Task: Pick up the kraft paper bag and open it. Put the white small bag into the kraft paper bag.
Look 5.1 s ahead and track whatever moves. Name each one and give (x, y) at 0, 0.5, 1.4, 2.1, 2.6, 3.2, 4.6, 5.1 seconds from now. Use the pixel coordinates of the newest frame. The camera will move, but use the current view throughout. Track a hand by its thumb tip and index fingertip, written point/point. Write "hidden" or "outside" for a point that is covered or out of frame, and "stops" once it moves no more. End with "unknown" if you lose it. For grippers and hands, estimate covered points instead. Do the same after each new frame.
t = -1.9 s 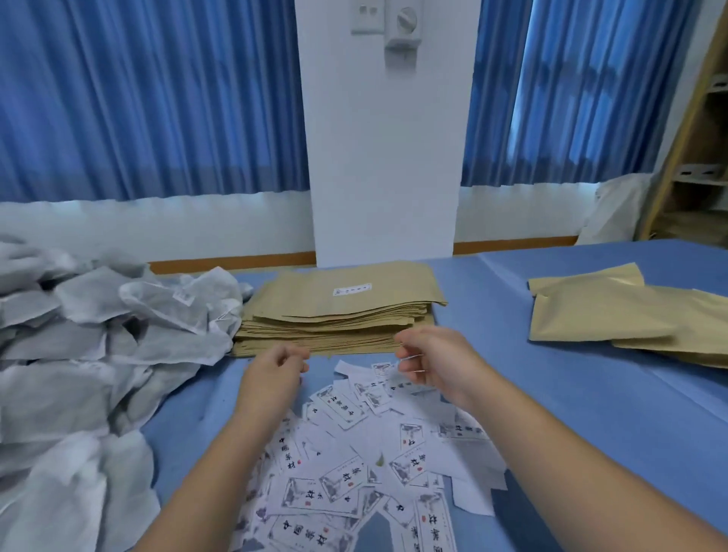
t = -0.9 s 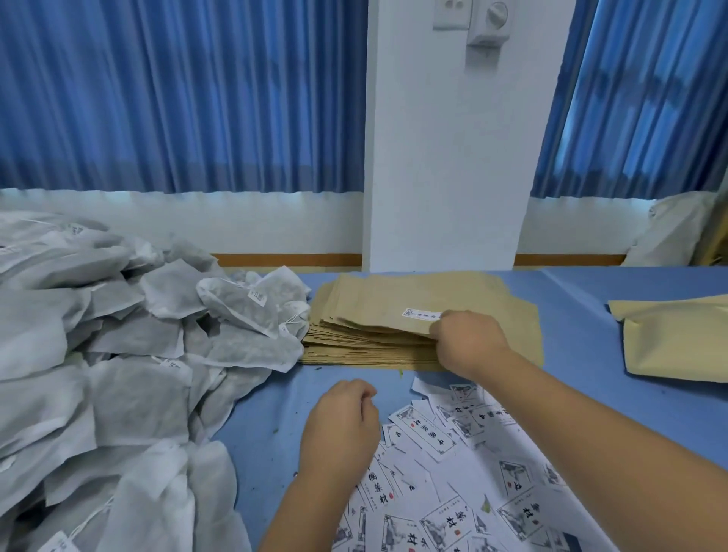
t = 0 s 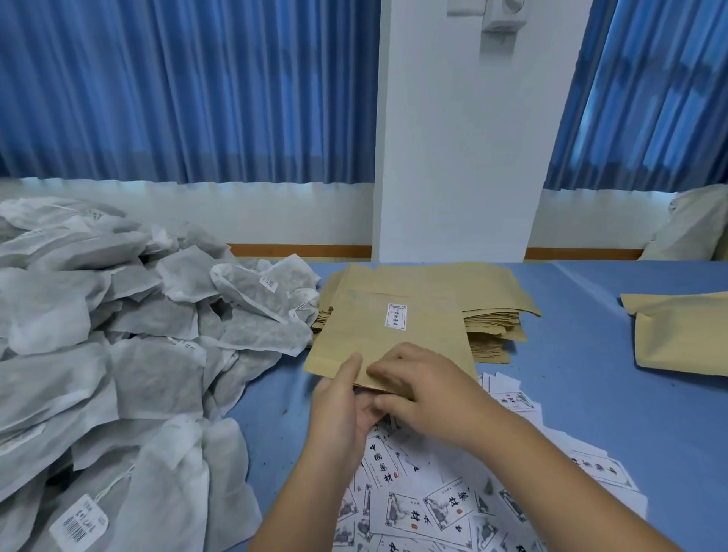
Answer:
kraft paper bag with sticker: (392, 332) (400, 324) (396, 324) (390, 337) (399, 337) (411, 334) (450, 323) (450, 320)
small white sachet: (167, 489) (167, 489) (167, 489) (167, 489) (167, 489) (174, 492) (406, 377) (400, 371)
left hand: (361, 358)/(375, 351) (393, 353)/(388, 348) (381, 379)/(404, 377) (359, 384)/(374, 373) (365, 376)/(367, 377) (261, 427)/(228, 405) (384, 368)/(380, 362) (404, 360)/(394, 379)
right hand: (371, 395)/(363, 371) (395, 368)/(391, 359) (388, 342)/(397, 349) (380, 372)/(374, 372) (410, 339)/(396, 337) (401, 344)/(377, 334) (401, 344)/(383, 340) (404, 335)/(387, 328)

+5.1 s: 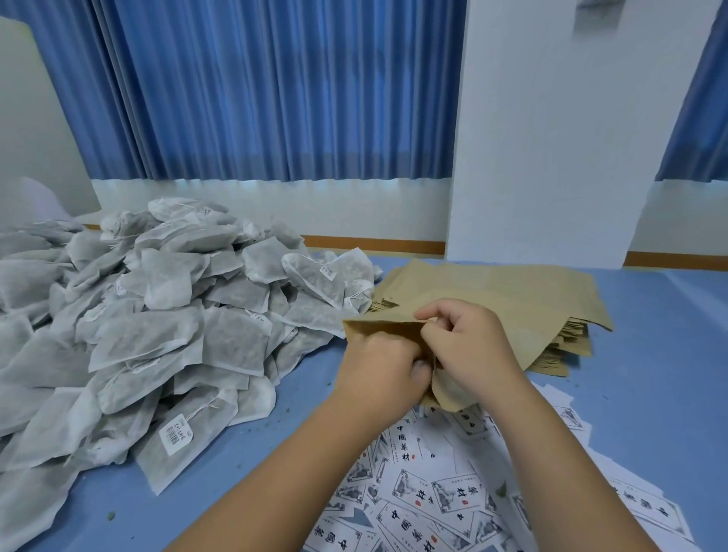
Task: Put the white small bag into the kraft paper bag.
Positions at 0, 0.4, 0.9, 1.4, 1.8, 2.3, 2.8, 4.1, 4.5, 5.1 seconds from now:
kraft paper bag with sticker: (466, 319) (470, 317) (491, 300) (530, 327) (474, 320) (464, 307) (476, 316) (479, 312) (478, 312) (470, 304)
small white sachet: (412, 360) (409, 357) hidden hidden hidden hidden (436, 338) (445, 338) (444, 338) hidden
small white sachet: (313, 279) (313, 279) (313, 279) (313, 279) (313, 279) (313, 279) (323, 281) (316, 293) (319, 294) (431, 347)
left hand: (424, 352)/(415, 369) (417, 365)/(396, 359) (423, 356)/(429, 350) (452, 377)/(442, 377) (426, 389)/(442, 369) (433, 367)/(441, 332) (313, 302)/(333, 265) (339, 322)/(332, 272) (325, 304)/(324, 275) (431, 358)/(430, 320)
right hand: (429, 330)/(410, 321) (431, 327)/(411, 320) (442, 325)/(422, 305) (453, 322)/(437, 317) (448, 310)/(431, 305) (448, 303)/(435, 298) (453, 316)/(443, 311) (458, 315)/(446, 311) (458, 316)/(447, 312) (457, 308)/(448, 306)

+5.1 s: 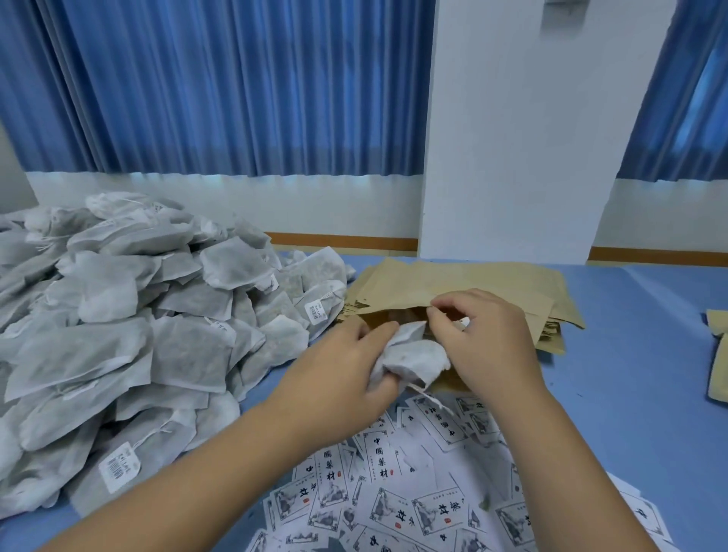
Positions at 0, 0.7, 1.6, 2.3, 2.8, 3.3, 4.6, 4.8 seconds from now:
kraft paper bag with sticker: (449, 307) (446, 295) (419, 302) (403, 303) (427, 295) (409, 293) (446, 314) (435, 314)
small white sachet: (409, 356) (433, 342) (426, 345) hidden hidden hidden (457, 327) (442, 325)
small white sachet: (276, 344) (276, 344) (276, 344) (276, 344) (276, 344) (276, 344) (287, 335) (294, 330)
left hand: (410, 368)/(408, 326) (450, 354)/(424, 317) (388, 389)/(427, 349) (434, 379)/(431, 325) (475, 373)/(455, 392) (426, 304)/(428, 282) (284, 349)/(283, 335) (284, 348)/(284, 344)
right hand: (435, 311)/(426, 310) (448, 307)/(437, 304) (435, 316)/(411, 297) (448, 311)/(414, 291) (469, 296)/(436, 266) (471, 293)/(435, 261) (488, 298)/(472, 274) (463, 297)/(450, 282)

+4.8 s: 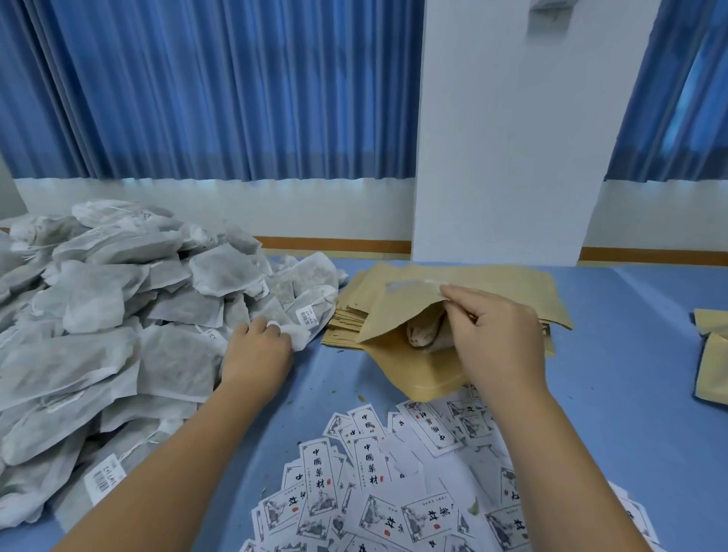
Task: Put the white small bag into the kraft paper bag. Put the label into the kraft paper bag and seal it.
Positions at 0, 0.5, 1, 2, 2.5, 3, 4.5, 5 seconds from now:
kraft paper bag with sticker: (423, 319) (415, 311) (414, 307) (416, 332) (422, 328) (422, 328) (432, 323) (366, 376)
small white sachet: (284, 336) (432, 389) (388, 351) (397, 346) (416, 320) (416, 325) (408, 321) (366, 405)
printed paper label: hidden hidden hidden hidden (405, 432) (414, 428) (418, 347) (346, 424)
left hand: (275, 354)/(274, 350) (416, 407)/(432, 392) (430, 373)/(431, 347) (370, 349)/(378, 319) (371, 305)/(394, 290) (369, 314)/(390, 302) (383, 303)/(416, 288) (294, 393)/(323, 370)
right hand: (450, 301)/(437, 286) (449, 303)/(435, 289) (445, 300)/(432, 285) (418, 330)/(416, 312) (405, 439)/(440, 450) (446, 426)/(450, 437) (426, 356)/(419, 343) (435, 425)/(415, 389)

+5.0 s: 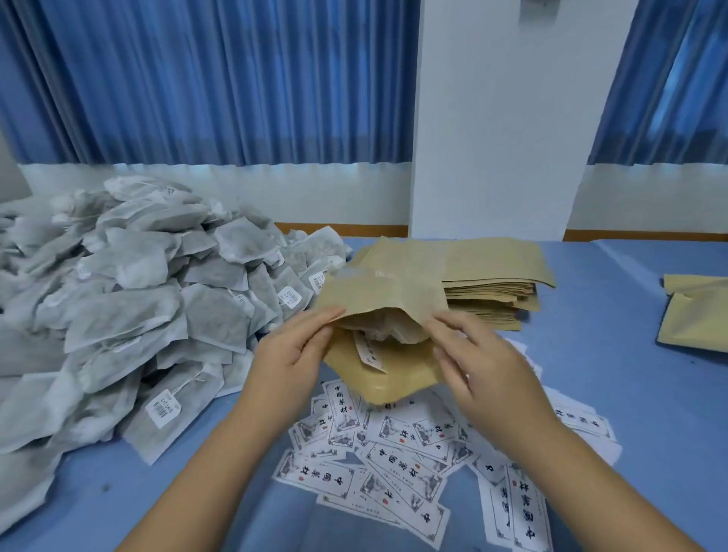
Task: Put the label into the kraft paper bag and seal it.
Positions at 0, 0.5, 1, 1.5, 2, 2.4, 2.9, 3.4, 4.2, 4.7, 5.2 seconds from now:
kraft paper bag with sticker: (384, 313) (396, 326) (409, 313) (411, 306) (411, 319) (403, 334) (400, 337) (406, 327) (406, 326) (413, 317) (412, 323)
small white sachet: (389, 326) (404, 342) (402, 324) hidden hidden hidden hidden hidden hidden hidden hidden
printed paper label: (369, 352) (373, 362) (384, 345) hidden hidden hidden hidden hidden hidden hidden hidden
left hand: (325, 329)/(350, 307) (366, 385)/(382, 378) (347, 339)/(353, 344) (356, 354)/(348, 351) (360, 382)/(391, 378) (360, 414)/(389, 402) (383, 408)/(399, 396) (330, 406)/(340, 396) (340, 377)/(338, 385) (369, 393)/(378, 386) (382, 380)/(388, 383)
right hand: (441, 351)/(425, 323) (443, 362)/(427, 335) (423, 403)/(430, 365) (459, 336)/(474, 354) (472, 369)/(473, 373) (445, 414)/(437, 389) (438, 407)/(429, 410) (472, 388)/(470, 389) (492, 394)/(480, 382) (481, 376)/(484, 377) (475, 386)/(468, 383)

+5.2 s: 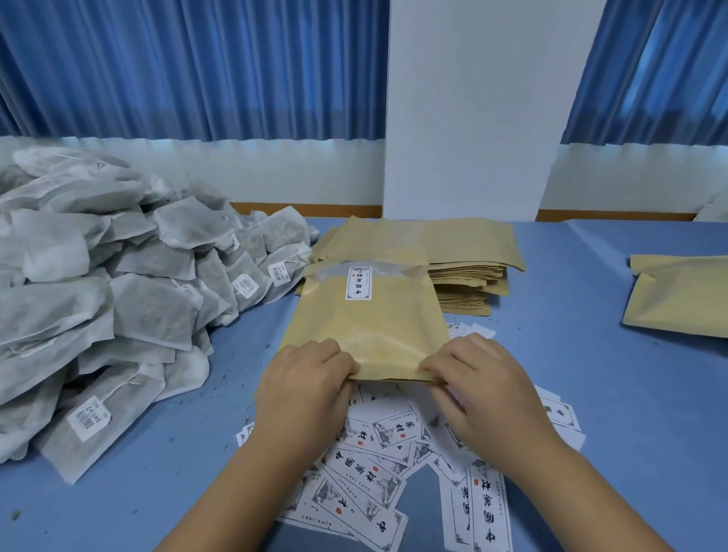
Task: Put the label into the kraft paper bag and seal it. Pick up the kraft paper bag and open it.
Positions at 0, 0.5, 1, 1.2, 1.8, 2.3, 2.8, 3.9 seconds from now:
kraft paper bag with sticker: (366, 316) (365, 322) (356, 320) (366, 309) (387, 320) (453, 293) (635, 290) outside
left hand: (338, 377)/(344, 380) (351, 382)/(356, 388) (355, 371)/(365, 372) (334, 364)/(342, 360) (337, 365)/(346, 359) (338, 350)/(347, 349) (549, 318)/(552, 308) outside
right hand: (437, 381)/(430, 378) (412, 382)/(406, 383) (418, 375)/(409, 371) (448, 364)/(435, 356) (434, 379)/(422, 332) (493, 365)/(487, 317) (658, 364)/(662, 315) outside

